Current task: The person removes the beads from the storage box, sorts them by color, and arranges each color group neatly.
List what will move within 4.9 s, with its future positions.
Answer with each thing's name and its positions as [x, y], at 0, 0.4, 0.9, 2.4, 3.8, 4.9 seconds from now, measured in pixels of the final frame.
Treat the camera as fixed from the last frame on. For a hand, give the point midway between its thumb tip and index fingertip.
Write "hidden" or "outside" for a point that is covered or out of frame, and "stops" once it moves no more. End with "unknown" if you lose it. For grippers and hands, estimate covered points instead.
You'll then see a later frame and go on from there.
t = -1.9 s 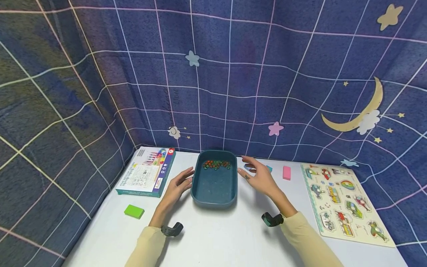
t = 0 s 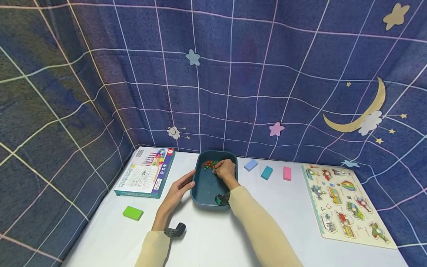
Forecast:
green glass bead: hidden hidden [216, 164] [243, 183] hidden hidden
right hand: [210, 169] [210, 169] [212, 165] [239, 182] [213, 159] [201, 169]

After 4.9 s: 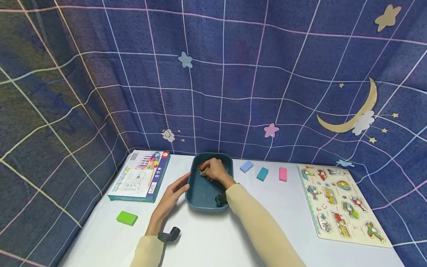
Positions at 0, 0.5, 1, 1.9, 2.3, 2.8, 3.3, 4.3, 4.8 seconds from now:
green glass bead: hidden [201, 169] [221, 164] [243, 184] stops
right hand: [196, 172] [197, 167] [217, 163] [241, 185] [240, 185] [240, 182] [215, 162] [200, 171] [201, 167]

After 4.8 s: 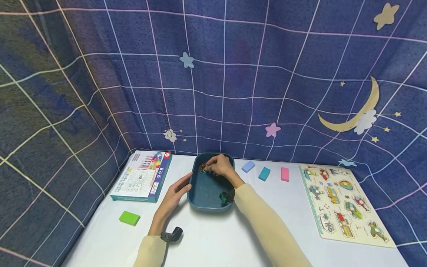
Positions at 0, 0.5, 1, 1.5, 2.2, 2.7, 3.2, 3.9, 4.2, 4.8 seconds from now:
red glass bead: [206, 168] [224, 167] [245, 190] [240, 192] stops
red glass bead: hidden hidden hidden hidden hidden hidden hidden hidden [202, 176] [221, 165]
right hand: [202, 167] [220, 166] [241, 191] [237, 193] [237, 193] [224, 172] [202, 163] [198, 175] [198, 175] [217, 166]

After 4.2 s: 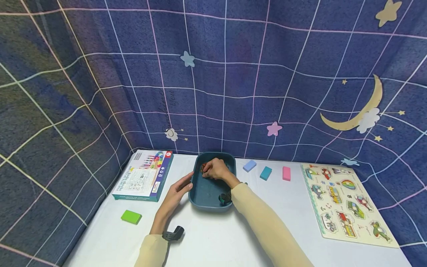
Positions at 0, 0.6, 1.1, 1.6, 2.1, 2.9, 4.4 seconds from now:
red glass bead: [203, 175] [222, 164] [247, 190] [246, 193] [246, 194] hidden hidden
right hand: [200, 174] [218, 165] [245, 190] [243, 193] [244, 194] [206, 163] [200, 166]

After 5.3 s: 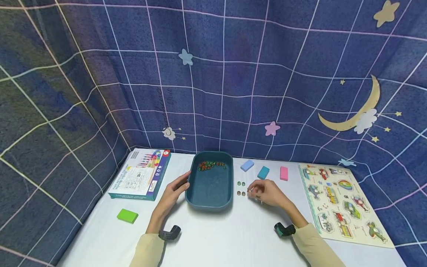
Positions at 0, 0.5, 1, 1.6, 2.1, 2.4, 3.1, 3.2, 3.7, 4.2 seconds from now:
red glass bead: hidden hidden hidden hidden hidden hidden [199, 176] [200, 175] [207, 163] [240, 177]
right hand: [245, 192] [245, 195] [245, 195] [224, 172] [201, 160] [199, 161] [197, 174] [196, 174] [203, 163] [236, 178]

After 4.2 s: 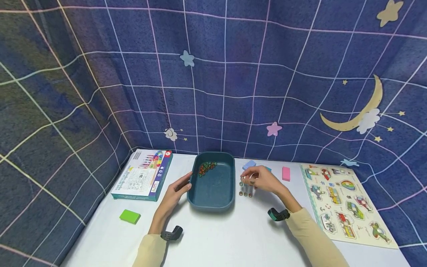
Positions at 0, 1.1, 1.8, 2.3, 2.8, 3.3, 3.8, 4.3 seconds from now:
red glass bead: [242, 177] [255, 195] hidden hidden [255, 196] stops
green glass bead: hidden hidden hidden hidden hidden [203, 168] [239, 174] [250, 184]
right hand: [238, 179] [252, 192] [202, 163] [196, 173] [196, 177] [200, 167] [235, 175] [248, 184]

